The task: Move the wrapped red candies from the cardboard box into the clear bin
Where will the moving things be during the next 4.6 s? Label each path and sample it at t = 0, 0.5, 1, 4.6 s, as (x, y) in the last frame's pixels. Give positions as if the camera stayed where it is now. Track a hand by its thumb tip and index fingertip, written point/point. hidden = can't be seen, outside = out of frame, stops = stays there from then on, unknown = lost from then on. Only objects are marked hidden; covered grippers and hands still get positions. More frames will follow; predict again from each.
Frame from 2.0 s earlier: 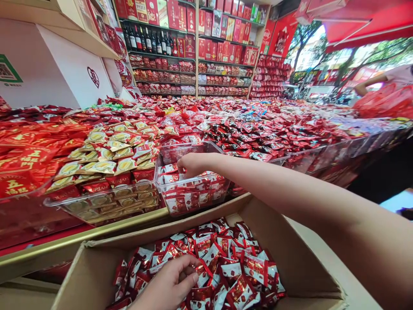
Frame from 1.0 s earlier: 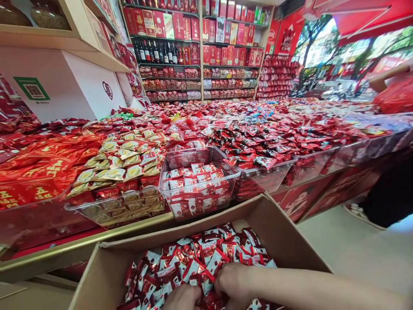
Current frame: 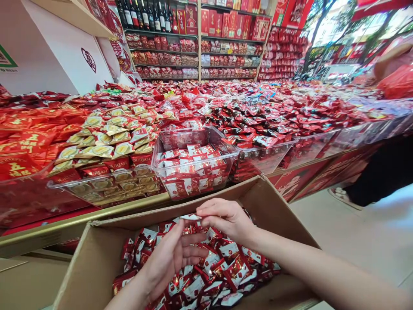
red and white wrapped candy: (191, 218) (192, 225) hidden (166, 124)
left hand: (188, 220)/(200, 223) (193, 225)/(196, 216) (187, 253)/(190, 246) (178, 231)/(184, 224)
right hand: (204, 223)/(198, 220) (203, 223)/(199, 218) (222, 226)/(224, 226) (165, 132)/(172, 131)

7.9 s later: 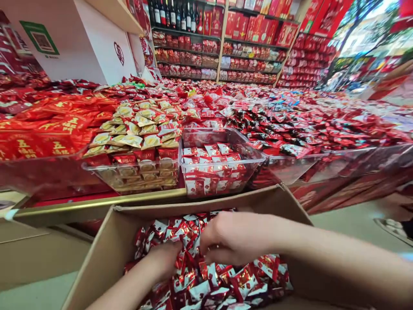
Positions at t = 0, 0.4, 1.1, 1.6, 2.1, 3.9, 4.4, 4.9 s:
red and white wrapped candy: hidden hidden (214, 230) (210, 221) (211, 193) hidden hidden hidden
left hand: (173, 270)/(185, 257) (188, 249)/(185, 250) (223, 235)/(222, 228) (218, 229)/(218, 223) (190, 213)/(199, 218) unknown
right hand: (211, 253)/(209, 252) (222, 252)/(220, 251) (215, 210)/(223, 228) (213, 232)/(212, 216) (232, 208)/(213, 193) unknown

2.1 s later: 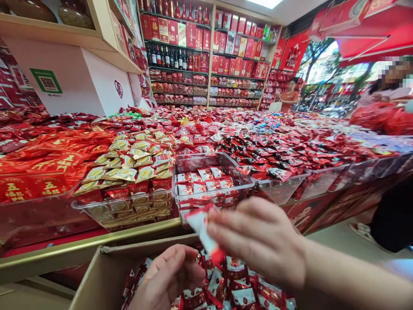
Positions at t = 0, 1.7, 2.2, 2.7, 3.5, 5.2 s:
red and white wrapped candy: hidden hidden (208, 265) (211, 266) (217, 266) hidden

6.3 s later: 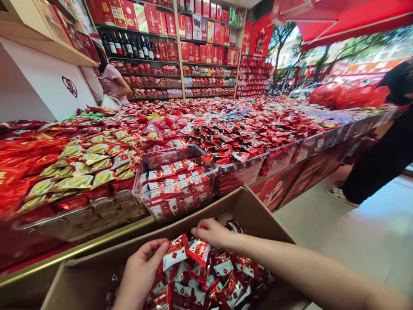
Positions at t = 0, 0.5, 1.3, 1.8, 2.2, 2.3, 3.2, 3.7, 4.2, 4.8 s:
red and white wrapped candies: (176, 251) (183, 260) (183, 255) (172, 270) (168, 158) (177, 155) hidden hidden hidden hidden
left hand: (172, 244)/(169, 242) (181, 242)/(183, 254) (177, 246)/(180, 258) (161, 251)/(162, 274) (156, 248)/(166, 266) (163, 251)/(172, 269) (179, 258)/(179, 279) unknown
right hand: (193, 232)/(199, 241) (182, 237)/(191, 252) (187, 230)/(195, 243) (179, 264)/(189, 256) (179, 159)/(178, 159) (187, 154)/(185, 155) (180, 160)/(179, 163) (210, 306)/(205, 297) (201, 291)/(199, 282) (207, 304)/(203, 294)

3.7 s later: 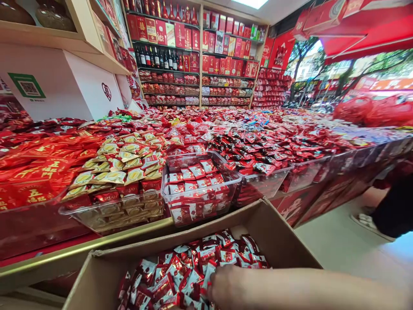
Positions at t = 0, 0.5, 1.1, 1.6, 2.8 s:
red and white wrapped candy: hidden hidden hidden (207, 276) (200, 257)
right hand: outside (217, 303)/(213, 292) outside/(218, 306) (201, 244)/(209, 261) (206, 240)/(208, 252)

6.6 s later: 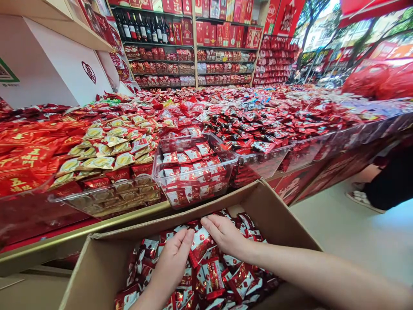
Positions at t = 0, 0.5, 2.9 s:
red and white wrapped candy: (199, 244) (196, 245) (174, 150)
left hand: (195, 232)/(197, 244) (206, 243)/(210, 242) unknown
right hand: (203, 220)/(213, 233) (200, 224)/(212, 236) (176, 154)/(178, 150)

